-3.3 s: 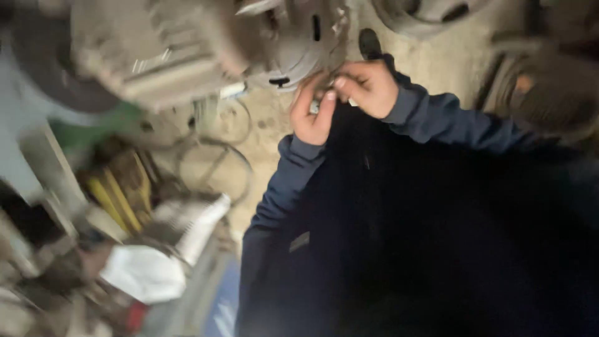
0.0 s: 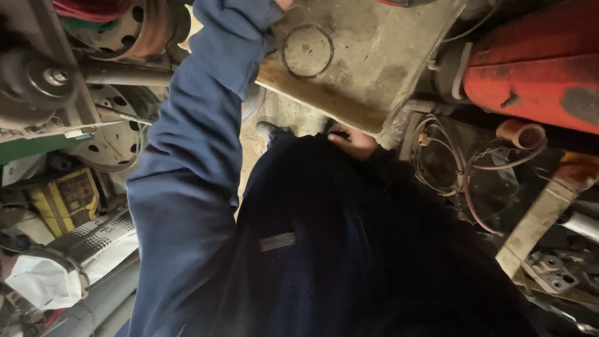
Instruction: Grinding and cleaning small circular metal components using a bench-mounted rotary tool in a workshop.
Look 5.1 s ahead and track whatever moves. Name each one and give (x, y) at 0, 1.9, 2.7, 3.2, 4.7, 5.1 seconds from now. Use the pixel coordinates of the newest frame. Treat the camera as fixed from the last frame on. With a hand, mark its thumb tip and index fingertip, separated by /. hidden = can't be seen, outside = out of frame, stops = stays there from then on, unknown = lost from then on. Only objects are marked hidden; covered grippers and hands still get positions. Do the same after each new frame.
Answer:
small blue-tipped metal part: hidden (322, 48) (184, 147) (171, 135) (175, 117) (181, 117)
right hand: (331, 139)/(330, 133) (326, 136)/(325, 127) (189, 153)/(186, 145) (167, 137)/(165, 130) (169, 111)/(178, 113) (170, 109)/(181, 116)

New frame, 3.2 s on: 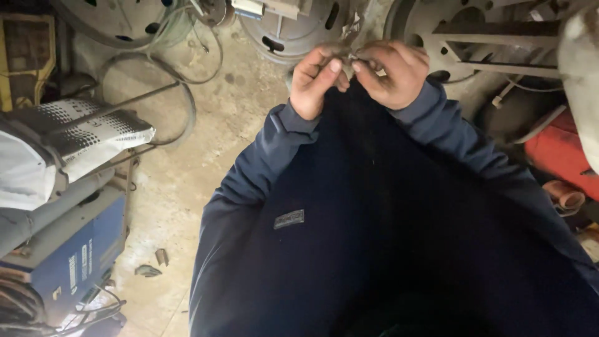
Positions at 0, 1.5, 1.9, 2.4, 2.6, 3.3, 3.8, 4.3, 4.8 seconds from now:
small blue-tipped metal part: (350, 59) (352, 39) (352, 41) (345, 45) (345, 47) (346, 43) (344, 45) (347, 42) (343, 54)
left hand: (337, 64)/(345, 52) (340, 72)/(342, 38) (337, 67)/(340, 42) (336, 54)/(343, 46) (337, 54)/(343, 44) (339, 53)/(343, 42) (334, 53)/(337, 44) (340, 52)/(338, 50) (335, 56)/(341, 55)
right hand: (355, 61)/(365, 53) (359, 28)/(361, 37) (361, 27)/(358, 42) (351, 50)/(354, 43) (351, 54)/(358, 39) (355, 40)/(362, 39) (355, 38)/(350, 52) (357, 40)/(345, 46) (347, 59)/(355, 48)

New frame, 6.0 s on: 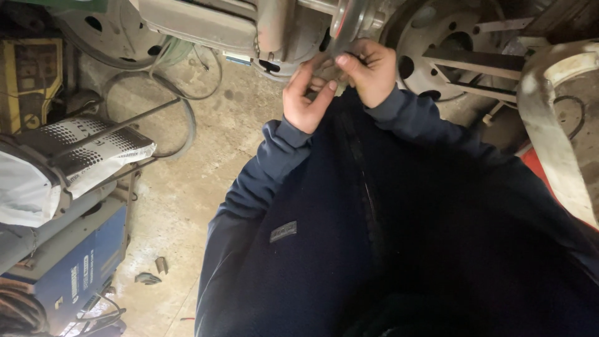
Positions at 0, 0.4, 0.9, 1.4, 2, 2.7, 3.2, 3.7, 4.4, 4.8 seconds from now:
small blue-tipped metal part: (334, 61) (330, 64) (330, 67) (330, 60) (329, 60) (327, 61) (328, 59) (329, 55) (326, 57) (327, 50)
left hand: (332, 84)/(322, 52) (326, 75)/(323, 61) (326, 74)/(323, 64) (325, 74)/(320, 54) (324, 73)/(319, 58) (322, 71)/(319, 58) (323, 71)/(319, 59) (322, 71)/(320, 51) (321, 66)/(318, 56) (321, 58)/(319, 50)
right hand: (340, 57)/(342, 60) (336, 64)/(337, 67) (336, 69)/(334, 66) (339, 54)/(329, 52) (340, 57)/(327, 53) (339, 57)/(329, 47) (339, 55)/(331, 57) (341, 47)/(330, 43) (336, 54)/(329, 63) (336, 49)/(325, 51)

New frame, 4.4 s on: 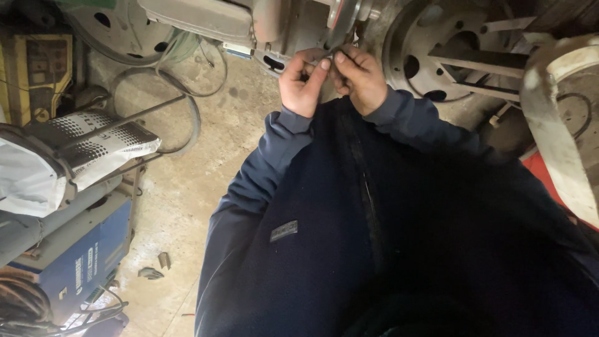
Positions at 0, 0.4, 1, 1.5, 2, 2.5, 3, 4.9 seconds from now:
small blue-tipped metal part: (330, 56) (331, 49) (328, 48) (331, 55) (368, 73) (409, 102) outside hidden
left hand: (326, 64)/(323, 55) (325, 57)/(324, 49) (322, 55)/(321, 53) (320, 54)/(328, 52) (360, 75)/(365, 70) (408, 93)/(410, 89) outside unknown
right hand: (340, 53)/(334, 61) (341, 47)/(330, 50) (338, 48)/(330, 55) (341, 57)/(334, 61) (379, 81)/(369, 80) (415, 130)/(407, 128) (468, 176)/(462, 167) (469, 166)/(464, 160)

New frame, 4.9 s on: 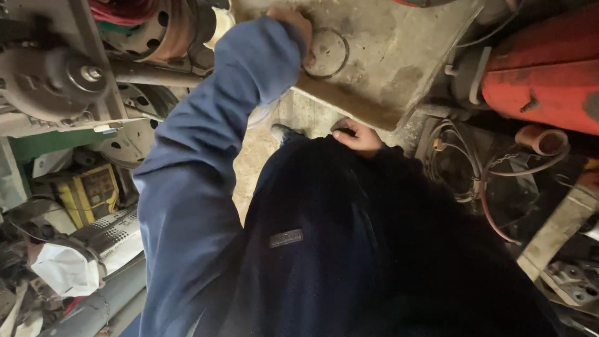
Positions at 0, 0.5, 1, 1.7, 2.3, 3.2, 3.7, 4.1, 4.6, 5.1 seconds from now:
thin metal ring: (324, 51) (324, 51) (286, 81) (240, 117) (222, 134) (181, 126) (201, 108) (180, 124) (197, 106) (201, 132)
right hand: (335, 135)/(333, 131) (335, 134)/(333, 131) (341, 130)/(338, 123) (308, 144)/(306, 140) (204, 145)/(212, 148) (155, 124)/(167, 131) (179, 114)/(187, 120) (163, 116)/(171, 122) (184, 114)/(192, 119) (169, 126)/(178, 129)

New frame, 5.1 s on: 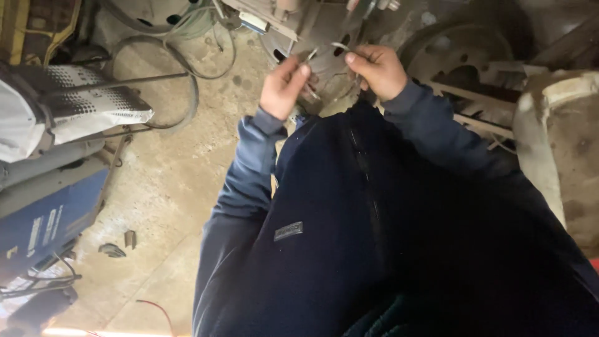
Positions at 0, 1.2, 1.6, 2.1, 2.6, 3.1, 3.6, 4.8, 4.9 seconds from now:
thin metal ring: (333, 75) (335, 51) (318, 50) (336, 38) (357, 41) (332, 44) (348, 42) (355, 43) (360, 45)
left hand: (308, 70)/(315, 58) (314, 51)/(323, 53) (299, 76)/(305, 68) (332, 66)/(336, 61) (339, 58)/(346, 56) (321, 68)/(328, 65) (332, 61)/(340, 61) (346, 61)/(348, 39) (349, 58)/(353, 37)
right hand: (348, 56)/(344, 65) (357, 63)/(350, 61) (342, 55)/(337, 60) (360, 53)/(353, 58) (370, 67)/(362, 65) (351, 64)/(343, 65) (363, 68)/(354, 66) (373, 57)/(360, 61) (375, 58)/(363, 58)

